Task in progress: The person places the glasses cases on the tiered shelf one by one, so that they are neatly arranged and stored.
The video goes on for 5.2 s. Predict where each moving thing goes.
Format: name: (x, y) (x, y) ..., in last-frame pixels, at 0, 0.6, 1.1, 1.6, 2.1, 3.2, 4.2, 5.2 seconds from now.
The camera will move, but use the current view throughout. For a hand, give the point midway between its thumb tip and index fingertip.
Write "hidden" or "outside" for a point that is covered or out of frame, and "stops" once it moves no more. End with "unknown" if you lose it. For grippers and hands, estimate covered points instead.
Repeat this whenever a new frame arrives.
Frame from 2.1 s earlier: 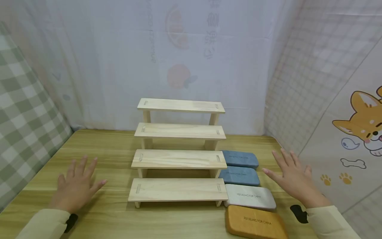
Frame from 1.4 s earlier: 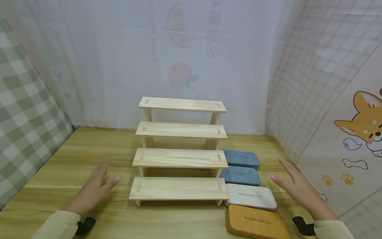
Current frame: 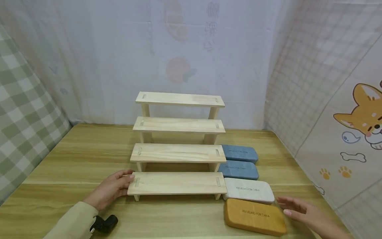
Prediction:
orange glasses case: (254, 216) (254, 216) (254, 216) (255, 216) (255, 216) (259, 194) (230, 130) (203, 99)
right hand: (287, 206) (284, 216) (279, 217) (278, 221) (279, 221) (287, 197) (251, 132) (223, 101)

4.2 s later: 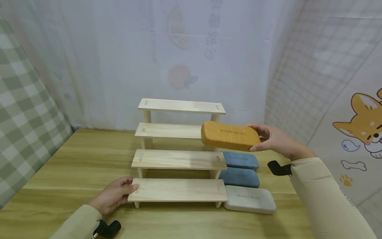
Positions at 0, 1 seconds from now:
orange glasses case: (230, 136) (204, 106)
right hand: (252, 139) (224, 107)

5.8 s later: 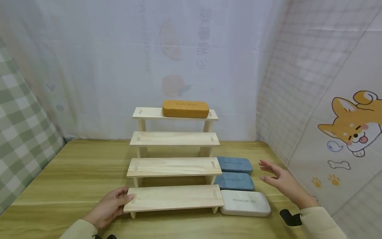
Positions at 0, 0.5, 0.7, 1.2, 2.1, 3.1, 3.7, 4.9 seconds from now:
white glasses case: (245, 202) (245, 202) (245, 202) (246, 202) (246, 203) (253, 202) (260, 185) (234, 140)
right hand: (264, 168) (266, 187) (266, 194) (266, 202) (263, 205) (275, 202) (278, 187) (251, 144)

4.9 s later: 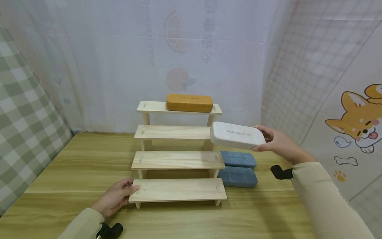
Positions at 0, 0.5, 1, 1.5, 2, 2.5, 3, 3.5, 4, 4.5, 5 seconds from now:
white glasses case: (238, 135) (219, 127) (206, 125) (195, 126) (190, 127) stops
right hand: (255, 139) (236, 131) (224, 126) (212, 129) (208, 127) (205, 127) (206, 127) (208, 125) (227, 130) (242, 145) (250, 158)

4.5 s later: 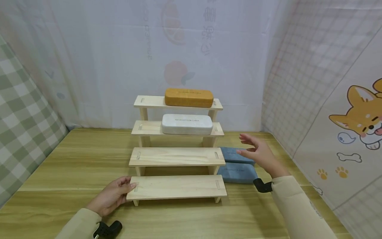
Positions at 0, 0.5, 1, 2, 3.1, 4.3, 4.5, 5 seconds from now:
blue glasses case: (237, 173) (237, 173) (237, 173) (237, 173) (238, 174) (255, 161) (256, 159) (247, 157)
right hand: (243, 142) (251, 155) (252, 164) (251, 172) (253, 174) (275, 164) (276, 162) (267, 158)

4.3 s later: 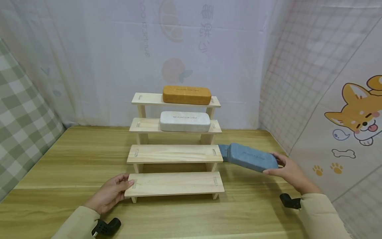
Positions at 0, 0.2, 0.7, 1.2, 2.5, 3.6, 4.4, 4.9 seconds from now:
blue glasses case: (252, 158) (253, 156) (244, 154) (228, 153) (194, 149) (186, 149) stops
right hand: (272, 161) (272, 159) (264, 155) (247, 154) (212, 149) (204, 147) (204, 147) (212, 146)

